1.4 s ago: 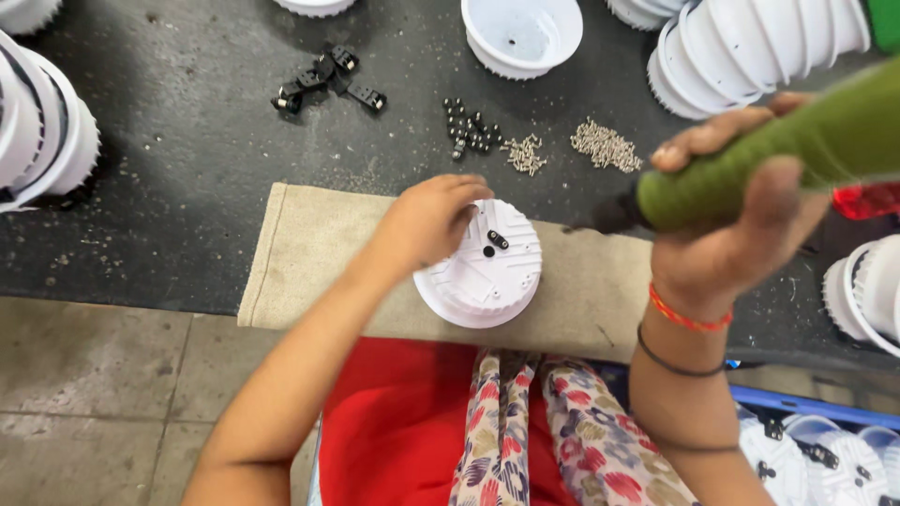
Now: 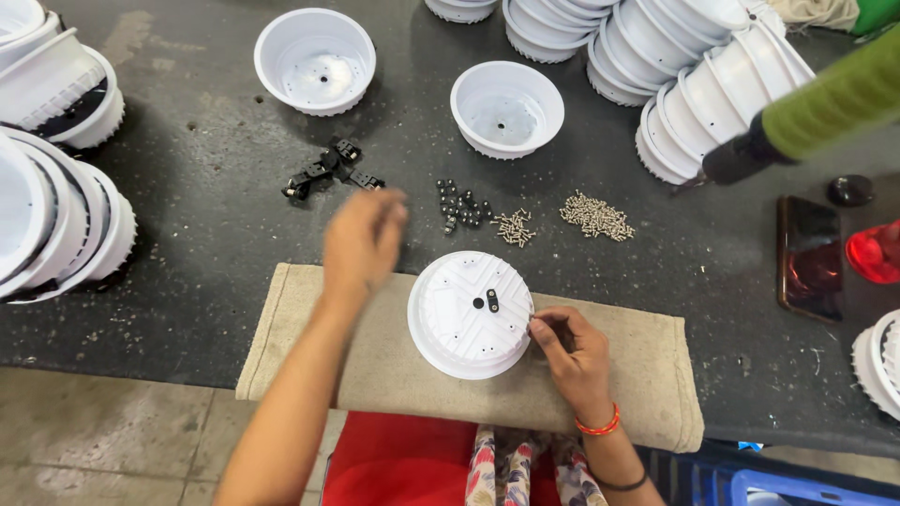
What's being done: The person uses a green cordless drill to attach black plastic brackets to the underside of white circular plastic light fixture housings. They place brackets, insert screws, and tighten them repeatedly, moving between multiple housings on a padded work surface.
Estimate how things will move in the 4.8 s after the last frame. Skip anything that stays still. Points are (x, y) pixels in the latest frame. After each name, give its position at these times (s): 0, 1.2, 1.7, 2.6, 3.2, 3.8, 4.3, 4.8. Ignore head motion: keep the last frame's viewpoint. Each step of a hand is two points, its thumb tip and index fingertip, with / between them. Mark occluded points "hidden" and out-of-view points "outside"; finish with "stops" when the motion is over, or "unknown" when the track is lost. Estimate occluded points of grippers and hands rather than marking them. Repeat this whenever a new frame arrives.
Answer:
black plastic bracket: (366, 181) (391, 214) (386, 217) (497, 397) (492, 424) (491, 444) (475, 473) (489, 353)
left hand: (405, 216)/(401, 198) (408, 226)/(390, 203) (403, 228)/(382, 220) (491, 425)/(489, 423) (489, 451)/(493, 421) (497, 473)/(492, 458) (461, 482)/(475, 461) (493, 365)/(476, 338)
right hand: (538, 325)/(536, 319) (542, 328)/(543, 324) (534, 325)/(533, 320) (483, 439)/(485, 361) (486, 446)/(491, 398) (498, 472)/(500, 444) (480, 491)/(492, 464) (490, 385)/(497, 379)

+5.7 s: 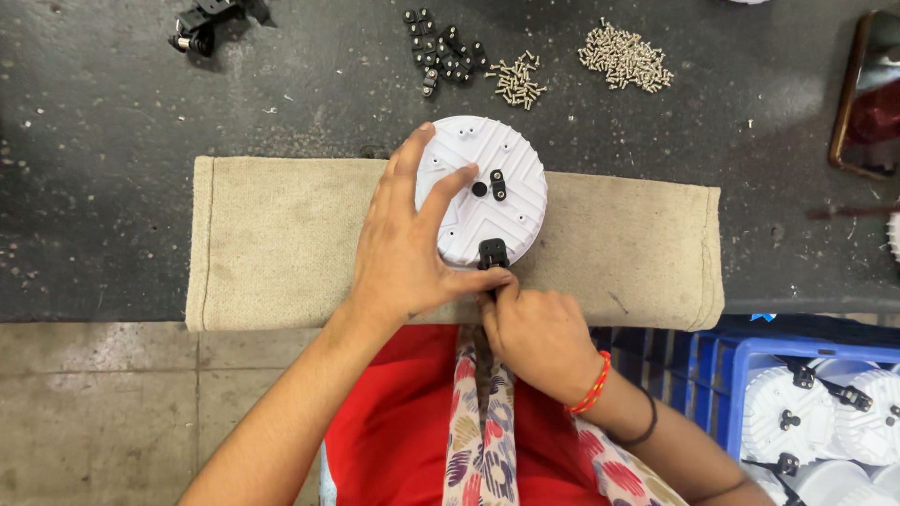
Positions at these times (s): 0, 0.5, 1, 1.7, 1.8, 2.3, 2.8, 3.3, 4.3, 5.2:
black plastic bracket: (492, 256) (493, 257) (498, 256) (506, 255) (506, 255) (505, 254) (511, 252) (511, 253) stops
small silver screw: hidden hidden hidden hidden hidden (609, 118) (553, 207) (508, 245) stops
left hand: (504, 276)/(468, 166) (497, 280)/(472, 173) (499, 281)/(477, 173) (508, 283)/(487, 174) (509, 282)/(487, 174) (508, 277)/(489, 172) (509, 276)/(496, 170) (512, 275)/(496, 168) (503, 281)/(491, 172) (505, 279)/(491, 174)
right hand: (482, 303)/(508, 297) (593, 222)/(583, 214) (618, 85)/(624, 79) (617, 98)/(622, 91) (620, 102)/(624, 97) (619, 121)/(620, 112) (574, 203)/(570, 190) (534, 238)/(526, 227) (624, 88)/(623, 81) (621, 109)/(619, 102)

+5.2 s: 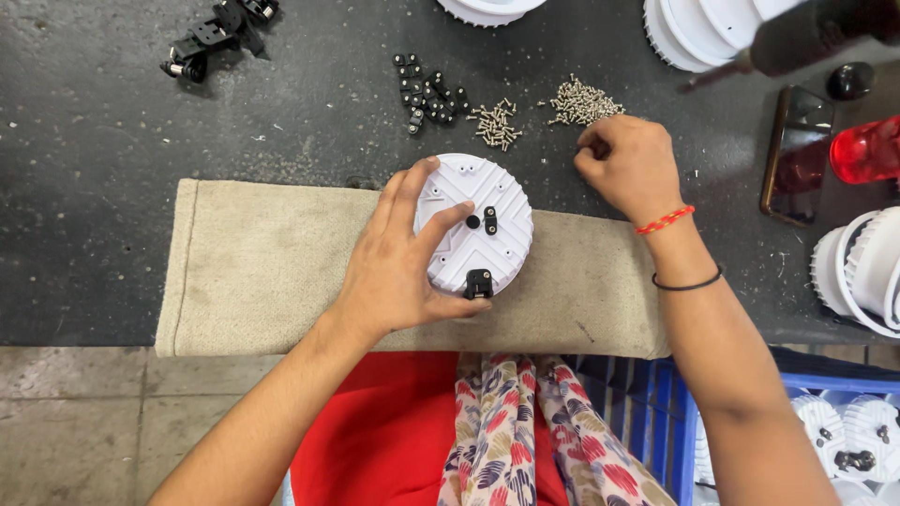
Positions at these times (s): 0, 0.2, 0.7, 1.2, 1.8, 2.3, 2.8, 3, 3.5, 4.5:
green electric drill: (823, 31) (823, 31) (823, 31) (823, 31) (823, 31) (823, 31) (884, 215) (760, 265) (718, 268) (706, 265)
white round light housing: (468, 225) (470, 224) (476, 222) (473, 221) (469, 222) (461, 224) (466, 220) (477, 217) (486, 217) (493, 212)
black plastic bracket: (478, 284) (482, 282) (483, 284) (484, 281) (478, 279) (470, 280) (475, 276) (487, 274) (498, 274) (506, 270)
small silver screw: (485, 275) (485, 275) (485, 275) (485, 275) (485, 275) (485, 275) (485, 275) (485, 275) (497, 268) (513, 260)
small silver screw: (579, 152) (559, 168) (476, 276) stops
left hand: (478, 306)/(467, 205) (482, 305)/(472, 204) (484, 303)/(476, 201) (483, 301)/(473, 201) (477, 302)/(469, 204) (471, 304)/(460, 207) (474, 298)/(466, 201) (483, 298)/(475, 201) (499, 295)/(486, 198) (506, 293)/(494, 195)
right hand: (585, 151)/(584, 144) (563, 176)/(562, 164) (499, 279)/(490, 268) (490, 273)/(487, 256) (767, 117)/(836, 109) (793, 105)/(876, 86) outside (770, 222)/(863, 162) (688, 224)/(763, 192) (663, 222)/(741, 192)

